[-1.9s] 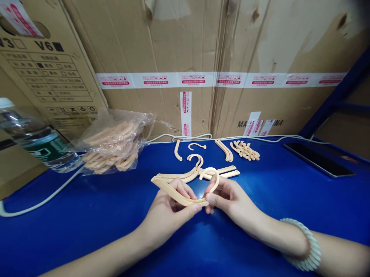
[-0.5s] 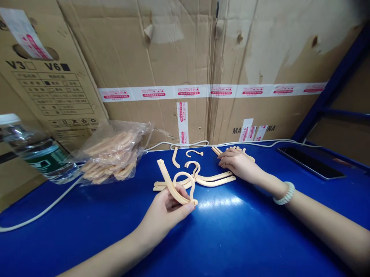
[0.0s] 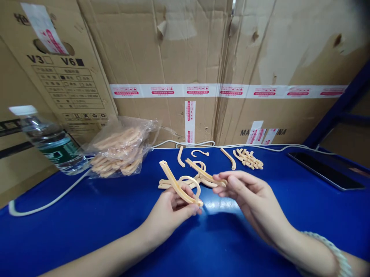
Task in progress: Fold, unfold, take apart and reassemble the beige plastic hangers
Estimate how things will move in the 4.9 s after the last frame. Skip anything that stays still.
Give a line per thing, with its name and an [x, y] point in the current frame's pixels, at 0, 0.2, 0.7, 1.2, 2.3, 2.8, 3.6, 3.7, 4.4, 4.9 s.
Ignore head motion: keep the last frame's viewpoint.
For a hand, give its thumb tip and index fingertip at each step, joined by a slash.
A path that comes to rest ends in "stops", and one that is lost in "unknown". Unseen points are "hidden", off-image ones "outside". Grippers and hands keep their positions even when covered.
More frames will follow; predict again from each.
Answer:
beige plastic folding hanger: [180, 192] [180, 191] [182, 194] [189, 198] [196, 200] [199, 181] [199, 188] [200, 187] [199, 183] [199, 183]
beige plastic hanger arm: [203, 173] [198, 181] [215, 175] [221, 184] [230, 184] [221, 185] [219, 193] [220, 191] [217, 188] [220, 187]
left hand: [204, 206]/[192, 198] [204, 205]/[192, 198] [204, 208]/[196, 200] [206, 212]/[195, 199] [202, 203]/[193, 195] [174, 180]/[172, 176] [165, 190]/[160, 194] [165, 189]/[160, 194] [166, 187]/[164, 192] [173, 191]/[184, 187]
right hand: [227, 177]/[220, 176] [216, 190]/[214, 184] [210, 203]/[209, 192] [206, 210]/[208, 205] [208, 205]/[214, 199] [232, 184]/[232, 184] [232, 193]/[232, 186] [232, 191]/[231, 183] [232, 187]/[224, 178] [236, 174]/[233, 168]

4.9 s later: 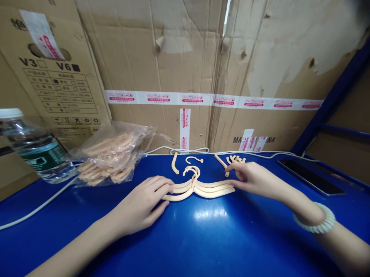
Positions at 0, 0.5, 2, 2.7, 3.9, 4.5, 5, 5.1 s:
left hand: [166, 200]/[177, 195] [165, 193]/[175, 195] [163, 191]/[170, 192] [159, 185]/[164, 188] [147, 185]/[162, 178] [148, 184]/[163, 179] [155, 173]/[167, 170] [172, 168]/[175, 164]
right hand: [229, 181]/[227, 175] [222, 193]/[219, 184] [223, 191]/[218, 179] [222, 186]/[218, 184] [224, 180]/[220, 179] [224, 177]/[221, 178] [210, 163]/[210, 162] [202, 160]/[203, 157]

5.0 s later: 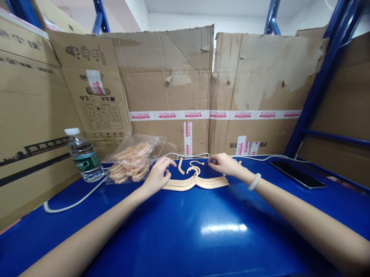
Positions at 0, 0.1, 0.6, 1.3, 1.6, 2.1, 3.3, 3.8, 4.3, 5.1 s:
beige plastic hanger arm: [180, 166] [180, 166] [180, 167] [181, 168] [182, 161] [193, 178] [180, 196] [180, 195] [179, 191] [175, 190]
beige plastic hanger hook: [197, 162] [197, 162] [197, 158] [206, 155] [215, 159] [206, 175] [207, 178] [209, 181] [201, 181] [197, 180]
left hand: [167, 170]/[176, 168] [179, 166]/[182, 163] unknown
right hand: [209, 163]/[209, 163] [203, 162]/[204, 159] [199, 159]/[200, 156] [206, 170]/[210, 169] [208, 175]/[209, 171] [200, 189]/[201, 191] [199, 191]/[202, 194] [198, 193]/[202, 193] [203, 179]/[200, 183] [222, 158]/[219, 158]

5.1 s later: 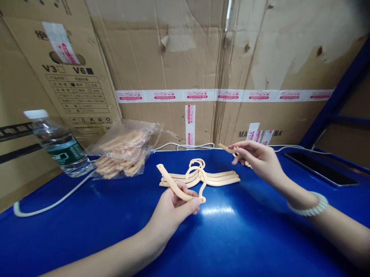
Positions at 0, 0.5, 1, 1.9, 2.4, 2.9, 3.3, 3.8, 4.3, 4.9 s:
beige plastic hanger arm: [175, 189] [177, 188] [178, 188] [183, 189] [181, 189] [184, 192] [186, 190] [174, 170] [172, 174] [182, 193]
beige plastic hanger hook: [203, 178] [204, 179] [190, 188] [203, 185] [200, 186] [200, 190] [202, 187] [187, 163] [201, 154] [208, 172]
beige plastic hanger arm: [234, 152] [207, 169] [219, 174] [218, 179] [213, 181] [214, 181] [216, 180] [224, 190] [220, 184] [225, 195]
left hand: [203, 199]/[188, 193] [204, 200]/[188, 195] [207, 204]/[193, 195] [210, 209]/[198, 190] [207, 208]/[193, 192] [208, 211]/[195, 201] [211, 212]/[197, 200] [187, 177]/[182, 174] [177, 172]/[170, 169] [174, 190]/[169, 188]
right hand: [236, 150]/[231, 150] [223, 174]/[221, 166] [214, 194]/[211, 184] [210, 201]/[209, 201] [208, 202]/[212, 205] [208, 207]/[215, 206] [208, 204]/[215, 204] [225, 198]/[222, 192] [224, 191]/[223, 187] [235, 197]/[235, 195]

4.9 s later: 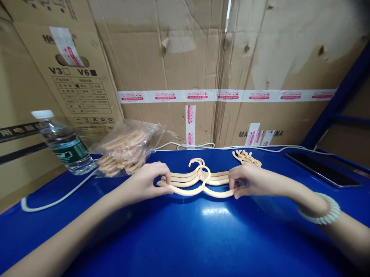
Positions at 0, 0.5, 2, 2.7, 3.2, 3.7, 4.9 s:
beige plastic folding hanger: [199, 179] [199, 179] [199, 179] [199, 179] [199, 179] [199, 179] [197, 166]
beige plastic hanger arm: [217, 182] [217, 182] [217, 182] [217, 182] [217, 182] [217, 182] [209, 167]
beige plastic hanger arm: [181, 192] [182, 188] [183, 175] stops
beige plastic hanger hook: [206, 171] [203, 167] [201, 156] stops
beige plastic hanger arm: [223, 195] [219, 187] [217, 171] [217, 171] [217, 171] [217, 171] [210, 172]
beige plastic folding hanger: [199, 175] [199, 175] [199, 175] [199, 175] [199, 175] [199, 175] [196, 163]
beige plastic folding hanger: [199, 172] [199, 172] [199, 172] [199, 172] [199, 172] [199, 172] [195, 160]
left hand: [173, 189]/[168, 186] [169, 181]/[166, 188] [177, 190]/[188, 200] [179, 191]/[190, 197] [180, 192]/[190, 199] stops
right hand: [233, 196]/[233, 195] [231, 185]/[231, 189] [215, 193]/[210, 196] [213, 193]/[211, 197] [213, 194]/[211, 197] [214, 195]/[211, 197] [208, 175]/[206, 163]

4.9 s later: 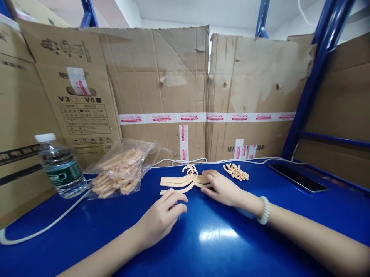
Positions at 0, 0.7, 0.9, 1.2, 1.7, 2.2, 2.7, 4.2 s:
beige plastic folding hanger: [192, 181] [194, 174] [194, 174] [194, 174] [176, 175] [176, 181] [187, 178] [193, 175]
beige plastic hanger arm: [202, 182] hidden hidden hidden hidden hidden hidden [207, 173]
beige plastic hanger arm: [178, 191] [183, 183] [182, 184] [183, 185] [175, 182] [176, 183] [179, 181] [184, 189]
beige plastic hanger hook: [195, 172] [198, 166] [197, 166] [197, 165] hidden hidden hidden [194, 167]
beige plastic hanger arm: [203, 185] hidden hidden hidden hidden hidden hidden [212, 178]
beige plastic folding hanger: [191, 178] [193, 171] [192, 171] [192, 171] [179, 168] [176, 178] [186, 175] [191, 173]
beige plastic folding hanger: [190, 175] [191, 168] [192, 168] [191, 168] [184, 171] [176, 176] [186, 173] [191, 170]
left hand: [176, 207]/[185, 215] [174, 205]/[184, 214] [174, 204]/[184, 213] [173, 205]/[184, 213] [174, 206]/[183, 214] [173, 206]/[181, 216] [171, 205]/[179, 214] [171, 191]/[179, 194]
right hand: [202, 189]/[200, 177] [198, 178]/[198, 173] [197, 178]/[197, 173] [200, 173]/[199, 169] [176, 189]/[177, 166] [177, 189]/[174, 175] [192, 182]/[188, 169] [241, 171]/[237, 169]

